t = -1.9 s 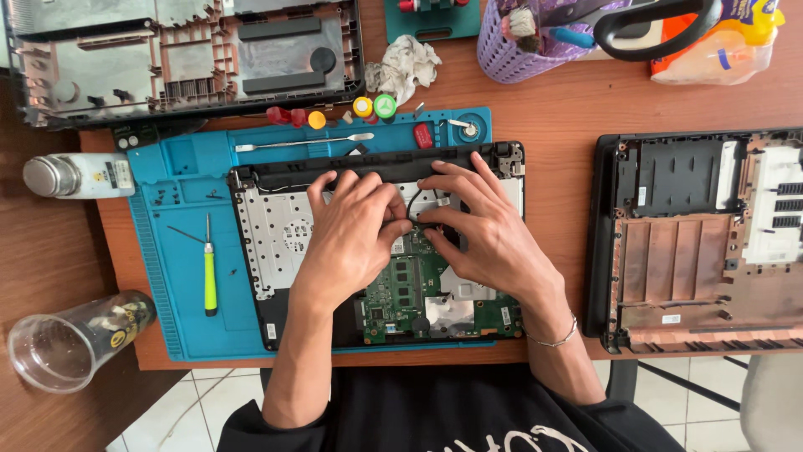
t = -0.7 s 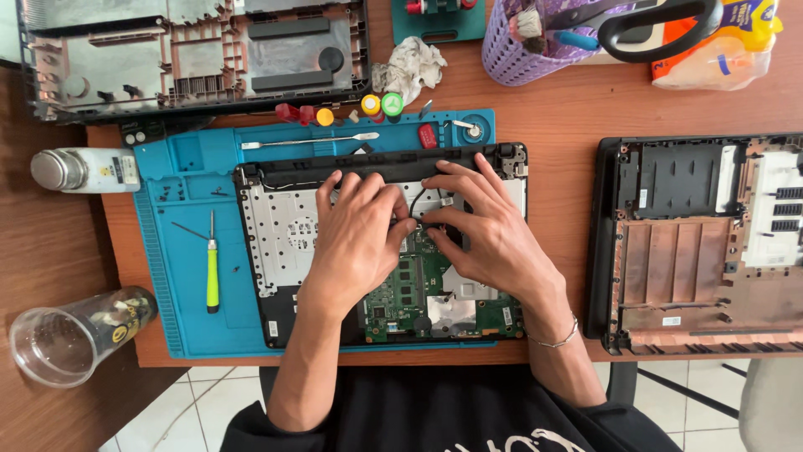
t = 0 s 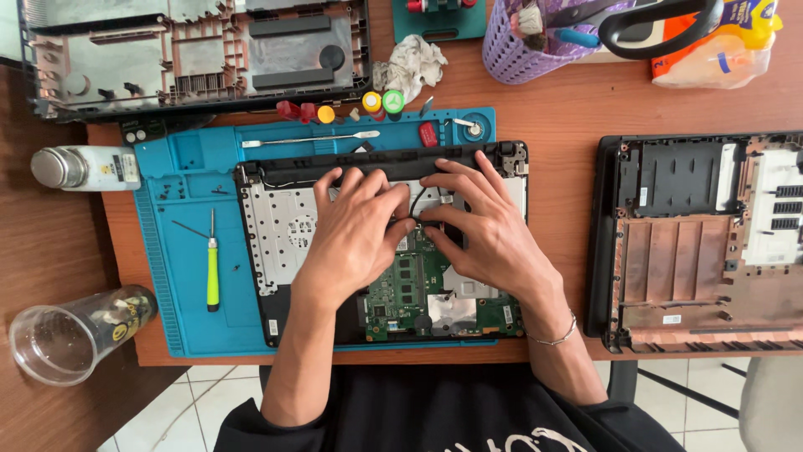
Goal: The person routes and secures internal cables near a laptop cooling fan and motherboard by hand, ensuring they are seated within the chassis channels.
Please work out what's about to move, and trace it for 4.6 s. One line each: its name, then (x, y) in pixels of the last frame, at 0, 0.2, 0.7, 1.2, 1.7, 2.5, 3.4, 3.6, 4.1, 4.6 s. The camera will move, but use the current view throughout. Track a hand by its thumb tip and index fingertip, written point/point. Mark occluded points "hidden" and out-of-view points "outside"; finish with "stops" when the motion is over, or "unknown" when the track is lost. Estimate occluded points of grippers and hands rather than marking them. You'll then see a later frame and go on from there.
left hand: (410, 226)/(402, 213) (409, 227)/(402, 214) (410, 229)/(401, 213) (408, 226)/(401, 214) (408, 222)/(402, 213) (405, 230)/(405, 225) (410, 228)/(402, 214) (409, 227)/(402, 215) (408, 225)/(399, 218) (399, 210)/(395, 208)
right hand: (432, 233)/(429, 222) (431, 232)/(429, 222) (426, 234)/(428, 222) (426, 234)/(422, 219) (426, 237)/(422, 223) (429, 231)/(425, 224) (426, 230)/(426, 220) (425, 231)/(427, 221) (425, 235)/(420, 222) (454, 229)/(449, 212)

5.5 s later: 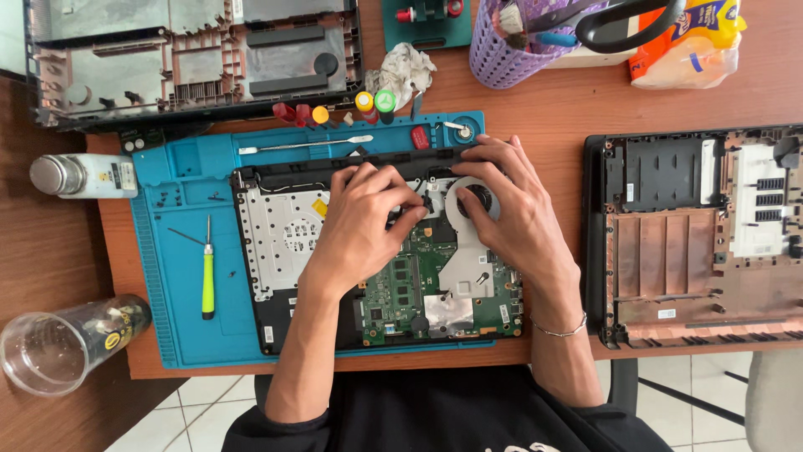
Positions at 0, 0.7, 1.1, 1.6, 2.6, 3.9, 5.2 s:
black internal laptop cable with connector: (418, 188) (437, 174) (442, 173) (441, 171) (441, 171) (426, 176) (421, 180)
left hand: (422, 214)/(416, 210) (428, 183)/(438, 166) (419, 184)/(438, 165) (410, 189)/(429, 173) (410, 192)/(433, 174) (427, 198)/(426, 188) (418, 210)/(416, 195)
right hand: (460, 191)/(458, 169) (486, 181)/(473, 165) (488, 189)/(463, 167) (483, 197)/(452, 167) (488, 196)/(452, 168) (473, 202)/(440, 169) (466, 205)/(442, 168)

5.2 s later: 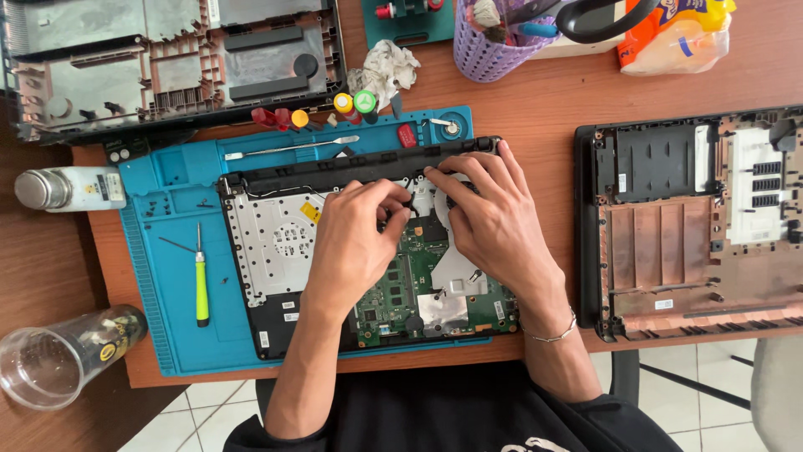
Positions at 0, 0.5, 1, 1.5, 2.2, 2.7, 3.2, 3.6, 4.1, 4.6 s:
left hand: (408, 215)/(404, 200) (417, 214)/(411, 207) (419, 213)/(411, 206) (408, 219)/(405, 212) (403, 218)/(403, 216) (402, 226)/(401, 220) (406, 231)/(403, 219) stops
right hand: (456, 208)/(430, 171) (456, 207)/(430, 172) (456, 208)/(430, 171) (456, 209)/(430, 172) (448, 204)/(431, 182) (424, 235)/(418, 220) stops

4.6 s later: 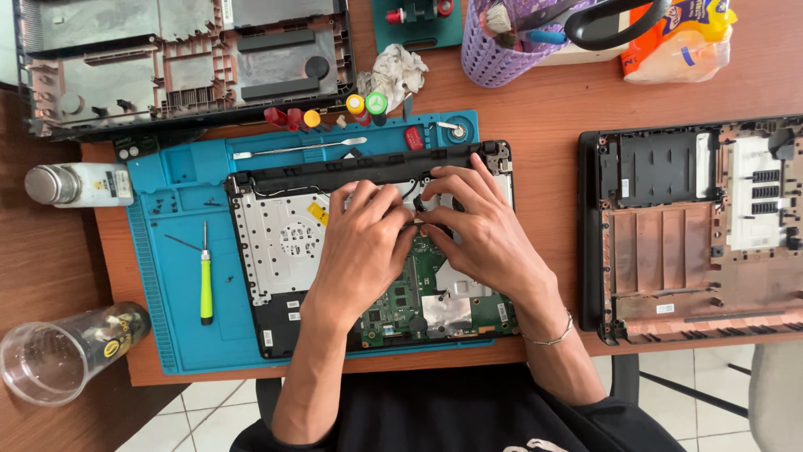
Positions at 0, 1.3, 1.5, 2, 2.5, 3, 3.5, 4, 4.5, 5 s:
left hand: (413, 230)/(407, 223) (412, 230)/(408, 219) (412, 231)/(410, 218) (415, 230)/(410, 208) (417, 231)/(414, 206) (417, 227)/(414, 204) (389, 221)/(392, 209) (387, 221)/(391, 204) (391, 224)/(391, 209) (394, 221)/(393, 214)

